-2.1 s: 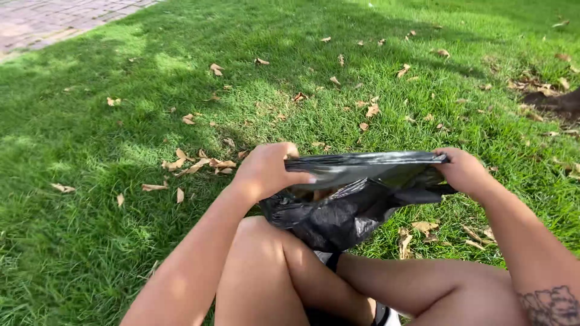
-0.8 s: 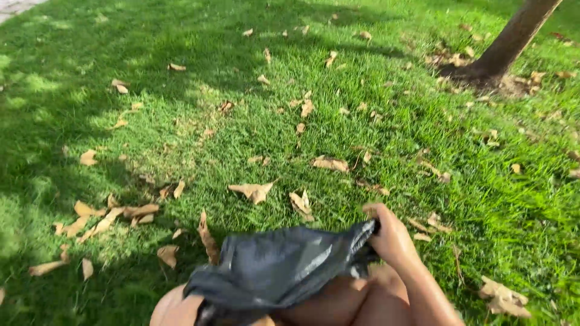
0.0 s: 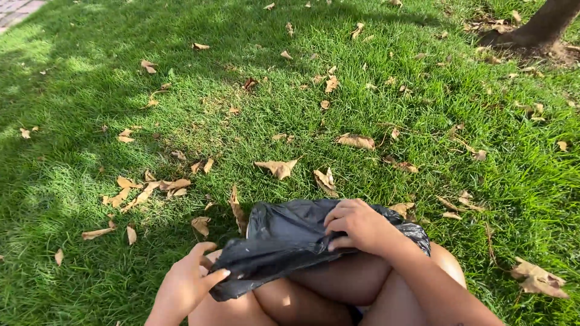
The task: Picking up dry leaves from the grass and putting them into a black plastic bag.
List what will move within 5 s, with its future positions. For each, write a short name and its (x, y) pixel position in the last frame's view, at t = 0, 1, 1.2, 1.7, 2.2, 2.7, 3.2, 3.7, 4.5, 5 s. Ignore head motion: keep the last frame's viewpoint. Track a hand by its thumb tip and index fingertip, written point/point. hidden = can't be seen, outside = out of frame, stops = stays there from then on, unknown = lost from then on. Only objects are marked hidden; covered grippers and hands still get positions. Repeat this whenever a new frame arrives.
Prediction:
black plastic bag: (304, 243) (278, 237) (283, 241) (296, 222) (284, 239) (281, 235) (288, 259) (292, 255) (293, 262) (314, 262)
left hand: (227, 271)/(213, 245) (189, 238)/(193, 217) (211, 247)/(202, 225) (307, 263)/(307, 246) (238, 235)/(237, 214) (287, 257)/(284, 254) (287, 256)/(279, 215) (291, 266)/(287, 211) (300, 230)/(296, 212) (285, 227)/(292, 217)
right hand: (329, 250)/(326, 233) (308, 208)/(303, 204) (314, 221)/(308, 217) (306, 229)/(293, 196) (307, 256)/(294, 231) (301, 283)/(290, 254) (311, 298)/(307, 255) (318, 216)/(329, 191) outside/(319, 280) (387, 201)/(386, 193)

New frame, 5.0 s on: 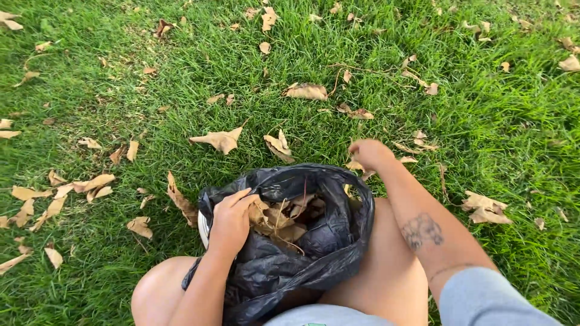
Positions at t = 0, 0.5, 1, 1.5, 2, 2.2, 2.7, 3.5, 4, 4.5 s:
black plastic bag: (285, 240) (287, 241) (275, 239) (265, 228) (278, 230) (284, 239) (279, 237) (287, 225) (282, 231) (278, 216)
small tan dry leaf: (356, 166) (378, 135) hidden hidden hidden hidden hidden hidden hidden hidden
curled dry leaf with stem: (278, 149) (278, 149) (278, 149) (275, 151) (274, 125) (280, 178) (290, 213) (290, 213) hidden hidden
small narrow pale leaf: hidden hidden hidden hidden (271, 149) (271, 149) (271, 149) (277, 133) (279, 207) hidden
left hand: (248, 208)/(254, 196) (246, 203)/(252, 191) (240, 198)/(246, 184) (244, 195)/(247, 188) (245, 193)/(248, 186) (243, 192)/(245, 185) (247, 196)/(251, 189) (247, 190)/(250, 184) (243, 192)/(246, 184) (248, 190)/(251, 183)
right hand: (351, 159)/(349, 150) (366, 140)/(369, 136) (285, 230)/(286, 214) (270, 157)/(276, 137) (282, 133)/(284, 128) (296, 183)/(295, 179) (281, 168)/(284, 169) (277, 132)/(278, 120) (284, 197)/(283, 193) (232, 155)/(226, 148)

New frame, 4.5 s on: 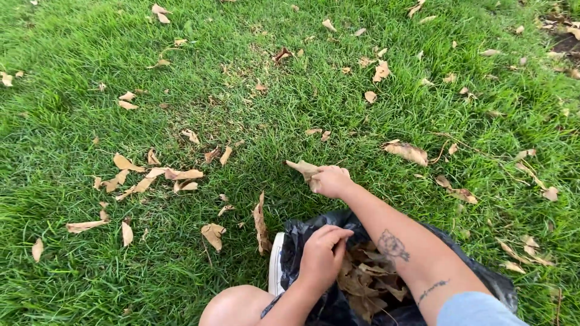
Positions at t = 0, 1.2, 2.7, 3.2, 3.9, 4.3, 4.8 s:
black plastic bag: (372, 281) (368, 278) (380, 320) (378, 316) (387, 316) (375, 302) (370, 291)
triangular dry leaf: (304, 169) (300, 151) (411, 309) (376, 298) stops
left hand: (344, 239)/(349, 233) (346, 247)/(352, 241) (328, 240)/(330, 233) (331, 249)/(333, 243) (353, 283)/(351, 270) (315, 278)/(322, 232) (318, 318)/(328, 244)
right hand: (316, 188)/(310, 178) (318, 184)/(305, 172) (425, 310)/(414, 292) (402, 281)/(401, 257) (380, 289)/(390, 238) (391, 301)/(384, 278) (381, 311)/(387, 234)

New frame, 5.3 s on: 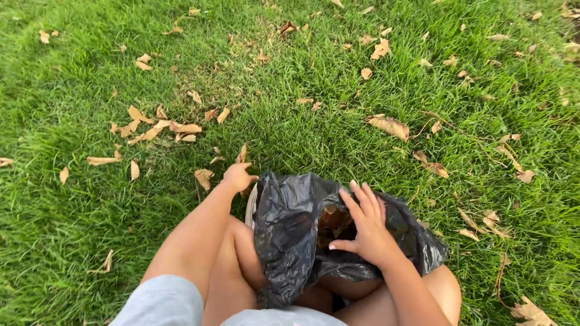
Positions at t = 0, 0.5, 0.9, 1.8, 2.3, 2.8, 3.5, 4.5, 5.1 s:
black plastic bag: (335, 234) (342, 248) (339, 235) (344, 238) (321, 235) (313, 232) (322, 223) (338, 210) (338, 213)
long rolled dry leaf: (242, 158) (355, 200) (350, 214) (339, 231) stops
left hand: (258, 178)/(251, 163) (351, 221)/(366, 207) (329, 237)/(343, 232) (288, 225)/(302, 193) (244, 239)/(278, 213) (255, 231)/(262, 214) (335, 244)/(340, 230) (339, 250)/(349, 226) (334, 249)/(345, 225)
right hand: (331, 247)/(342, 191) (352, 206)/(352, 187) (370, 195)/(371, 185) (370, 197)/(369, 197) (340, 260)/(342, 197) (332, 250)/(342, 191) (330, 252)/(334, 206) outside/(398, 312) outside/(405, 310)

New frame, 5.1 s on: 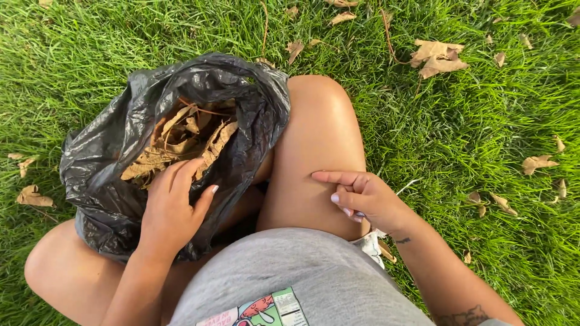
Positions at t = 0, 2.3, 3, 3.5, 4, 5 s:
black plastic bag: (177, 154) hidden (191, 98) (241, 86) stops
small folded leaf with stem: (442, 66) (442, 66) (442, 66) (442, 66) (450, 73) (376, 97)
right hand: (333, 196)/(315, 179) (313, 118)/(311, 104) (224, 156)/(212, 142) (381, 119)/(400, 91) (409, 89)/(438, 66) (372, 120)/(370, 119)

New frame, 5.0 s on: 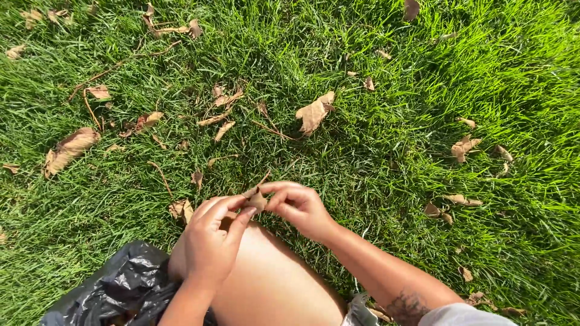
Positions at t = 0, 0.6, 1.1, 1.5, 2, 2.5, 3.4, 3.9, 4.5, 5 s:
black plastic bag: (113, 290) (113, 290) (113, 290) (113, 290) (113, 290) (113, 290) (113, 290) outside outside outside
small folded leaf with stem: (256, 200) (252, 190) (252, 189) (248, 188) (244, 186) (226, 186) outside outside hidden hidden
large broad dry leaf: (314, 112) (313, 111) (289, 117) (271, 125) (264, 130) (260, 134) (208, 144) outside outside outside
left hand: (252, 212)/(244, 201) (248, 208)/(239, 196) (246, 206)/(236, 194) (244, 204)/(233, 192) (241, 202)/(231, 191) (229, 197)/(221, 186) outside outside outside outside
right hand: (271, 212)/(268, 213) (289, 145)/(302, 123) (276, 173)/(281, 140) (267, 183)/(265, 152) (268, 184)/(262, 160) (274, 181)/(264, 165) (245, 189)/(233, 173) outside outside outside

